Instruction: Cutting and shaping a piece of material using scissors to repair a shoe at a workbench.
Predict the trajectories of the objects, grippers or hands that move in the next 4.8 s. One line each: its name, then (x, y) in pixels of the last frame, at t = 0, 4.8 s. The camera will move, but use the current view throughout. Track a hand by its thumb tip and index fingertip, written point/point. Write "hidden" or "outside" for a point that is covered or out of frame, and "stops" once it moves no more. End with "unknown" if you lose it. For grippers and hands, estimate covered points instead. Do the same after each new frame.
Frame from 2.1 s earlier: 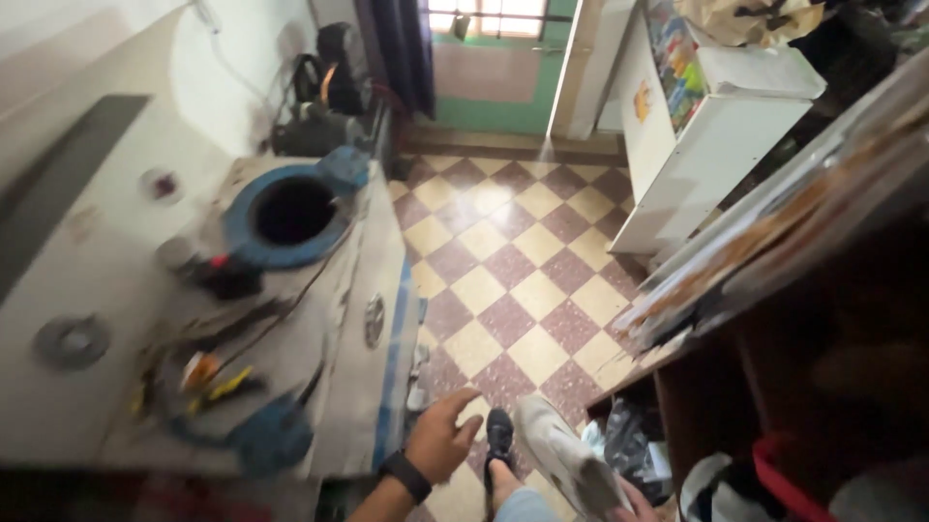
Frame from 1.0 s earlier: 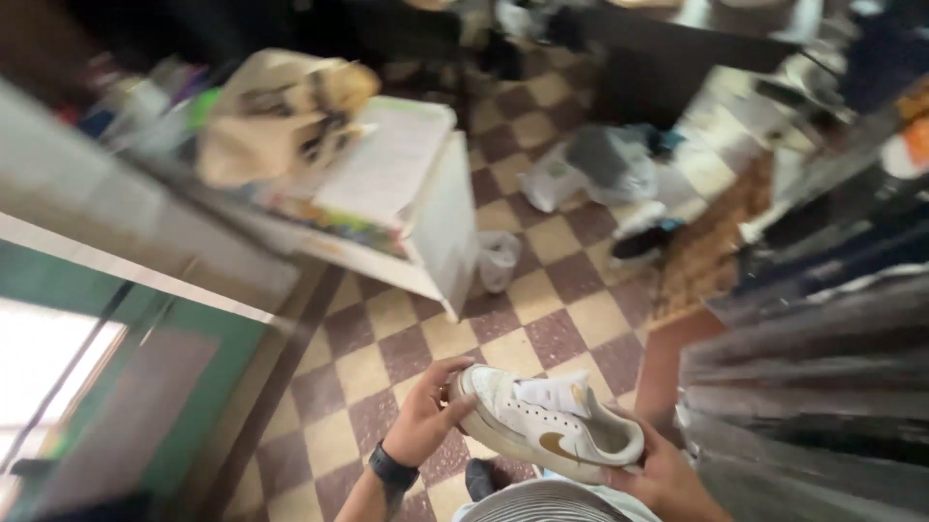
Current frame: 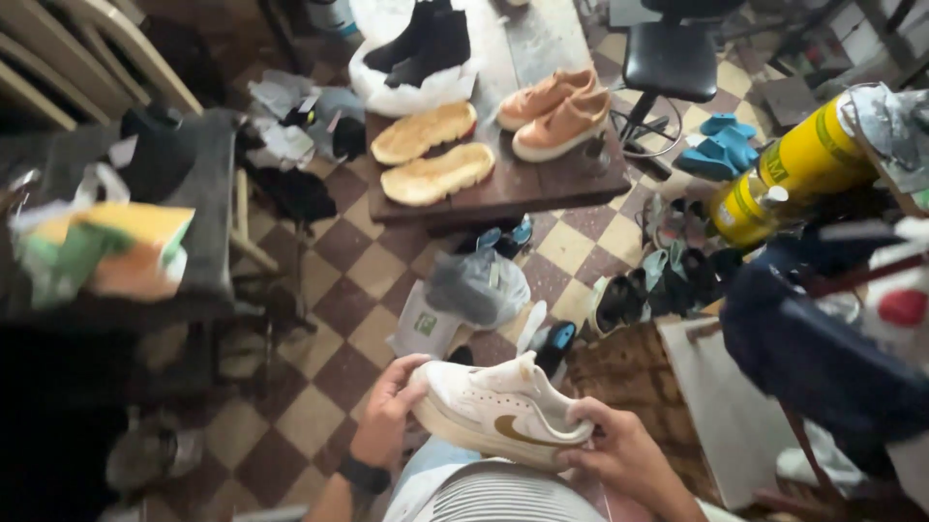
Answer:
white sneaker with gold swoosh: (501, 413) outside
right hand: (558, 463)/(570, 434) (627, 79)/(617, 96)

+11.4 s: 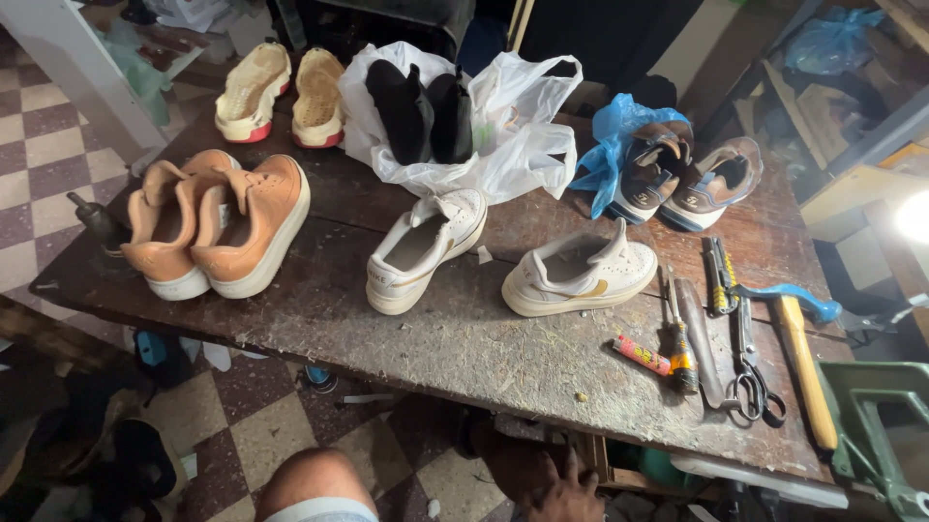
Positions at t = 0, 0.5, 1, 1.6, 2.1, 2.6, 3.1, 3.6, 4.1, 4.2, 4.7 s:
white sneaker with gold swoosh: (581, 277) (581, 277) (581, 277) (581, 277) (581, 277) (581, 277) (522, 319) (534, 316) (542, 320) (549, 322) (565, 354)
white sneaker with gold swoosh: (425, 249) (425, 249) (425, 249) (441, 241) (396, 299) (388, 292) (390, 293) (365, 333) (379, 281) (380, 277) (373, 288)
right hand: (523, 495)/(543, 452) (527, 497)/(543, 453) (525, 498)/(547, 453) (521, 490)/(545, 451) (524, 491)/(549, 453) (510, 409)/(517, 360) (502, 387)/(517, 350) (514, 410)/(537, 405) (512, 420)/(529, 423) (511, 423)/(528, 429) (522, 468)/(529, 454)

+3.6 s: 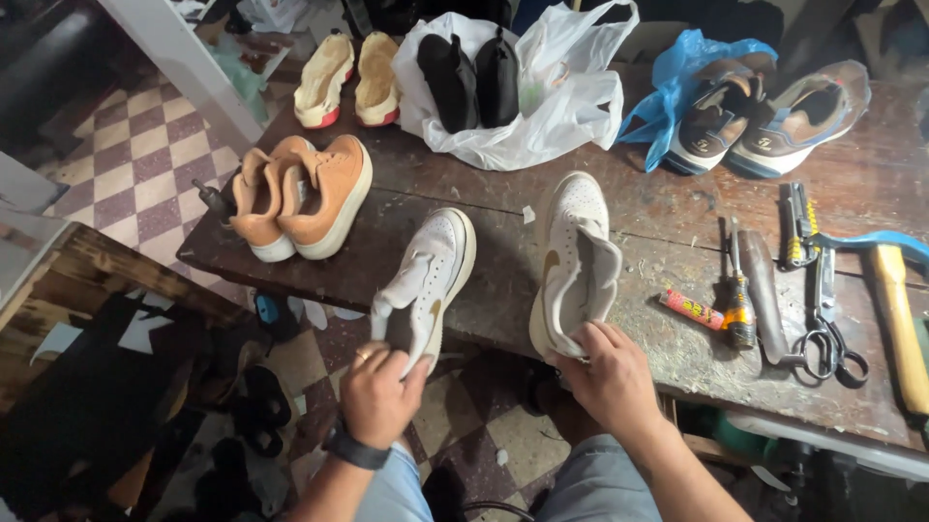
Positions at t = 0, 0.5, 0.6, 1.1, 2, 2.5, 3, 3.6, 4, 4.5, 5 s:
white sneaker with gold swoosh: (576, 265) (582, 269) (590, 270) (605, 301) (609, 277) (595, 274) (600, 270) (596, 272) (520, 255) (502, 254) (497, 247)
white sneaker with gold swoosh: (425, 287) (436, 239) (435, 235) (429, 245) stops
left hand: (426, 354)/(406, 371) (427, 299)/(413, 292) (439, 299)/(426, 277) (547, 357)/(538, 299) (552, 353)/(570, 302) (573, 341)/(579, 333) (557, 341)/(560, 333) (539, 327)/(529, 316) (492, 298)/(466, 292) (480, 310)/(464, 299) (485, 308)/(478, 302)
right hand: (554, 353)/(577, 349) (551, 360)/(567, 363) (551, 363)/(567, 369) (565, 407)/(570, 394) (569, 385)/(569, 358) (580, 363)/(590, 336) (557, 359)/(572, 326) (555, 350)/(577, 309) (572, 441)/(588, 385) (729, 470)/(736, 445) (604, 454)/(597, 437)

